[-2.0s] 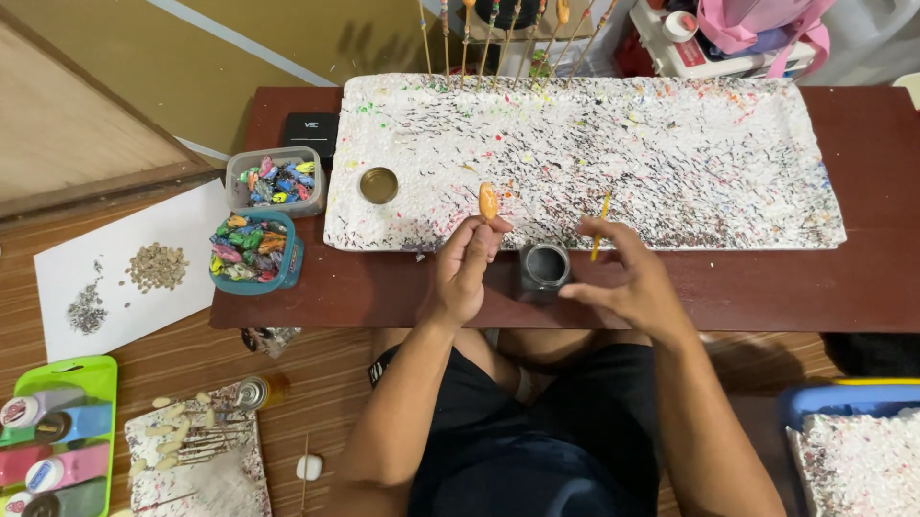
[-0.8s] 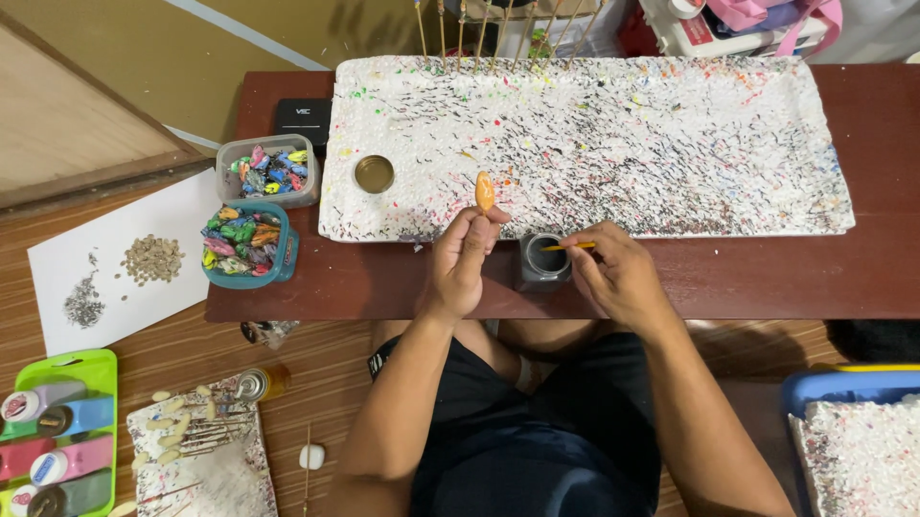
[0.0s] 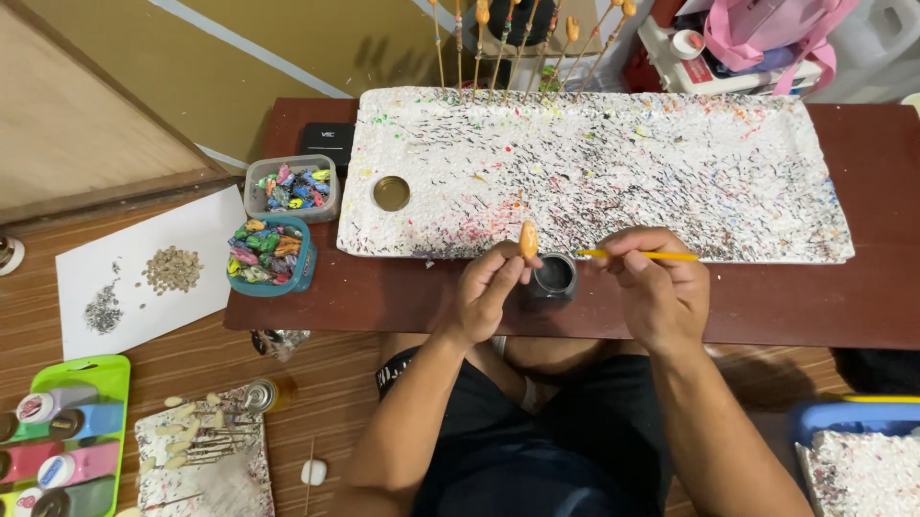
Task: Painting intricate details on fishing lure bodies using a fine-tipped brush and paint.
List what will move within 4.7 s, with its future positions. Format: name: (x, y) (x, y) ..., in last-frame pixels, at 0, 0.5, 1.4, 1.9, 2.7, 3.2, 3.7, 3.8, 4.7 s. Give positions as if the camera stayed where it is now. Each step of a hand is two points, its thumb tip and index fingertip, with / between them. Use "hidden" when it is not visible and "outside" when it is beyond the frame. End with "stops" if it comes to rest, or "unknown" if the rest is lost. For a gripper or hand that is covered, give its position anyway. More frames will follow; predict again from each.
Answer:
orange fishing lure body on a stick: (528, 240) (537, 267) (537, 269) (538, 270) (541, 271) (543, 274) (535, 273) stops
yellow fine-tipped paintbrush: (635, 254) (603, 274) (598, 274) (600, 273) (602, 267) (601, 260) (612, 272) (610, 275) (594, 287)
left hand: (518, 261)/(541, 264) (527, 281)/(542, 295) (528, 285)/(543, 298) (530, 286)/(542, 300) (530, 286)/(548, 298) (532, 285)/(546, 300) (526, 284)/(542, 298) stops
right hand: (632, 255)/(617, 250) (583, 274)/(572, 271) (570, 271)/(563, 272) (572, 268)/(564, 276) (577, 262)/(569, 264) (580, 256)/(570, 257) (598, 267)/(582, 264) (598, 273)/(582, 267) (574, 282)/(564, 281)

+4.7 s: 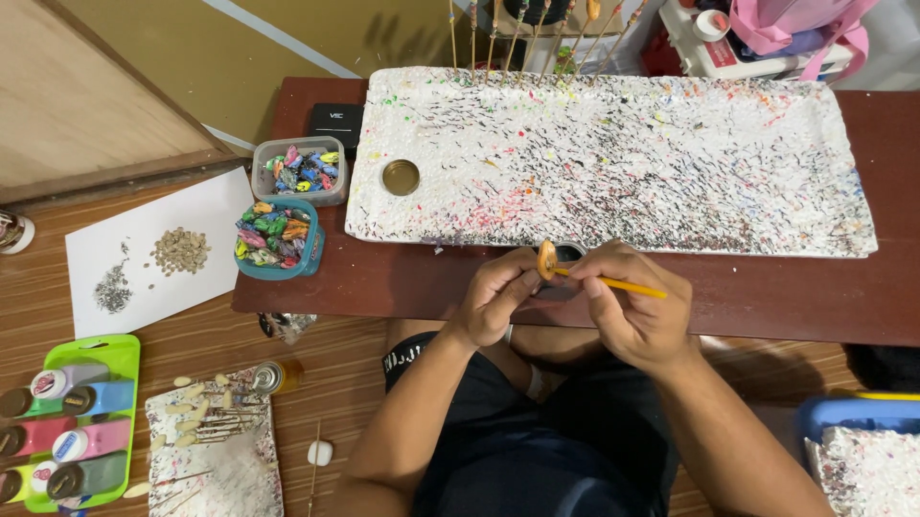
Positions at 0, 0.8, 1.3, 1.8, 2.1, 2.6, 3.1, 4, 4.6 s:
orange fishing lure body on a stick: (546, 260) (544, 259) (521, 232) (517, 228) (523, 228) (515, 223) (514, 220) (509, 216) (505, 207)
yellow fine-tipped paintbrush: (608, 281) (597, 298) (643, 275) (636, 269) (633, 267) (630, 262) (606, 256) (600, 256) (591, 260)
left hand: (538, 276)/(551, 291) (533, 274)/(547, 289) (511, 254)/(536, 258) (510, 250)/(525, 251) (511, 251)/(528, 254) (506, 245)/(523, 239) (505, 245)/(524, 245) (504, 243)/(521, 247) (500, 240)/(519, 236)
right hand: (589, 276)/(577, 275) (580, 293)/(570, 297) (646, 279)/(615, 278) (636, 266)/(606, 269) (634, 264)/(605, 269) (632, 258)/(607, 260) (610, 257)/(601, 254) (602, 260)/(597, 255) (586, 265)/(584, 258)

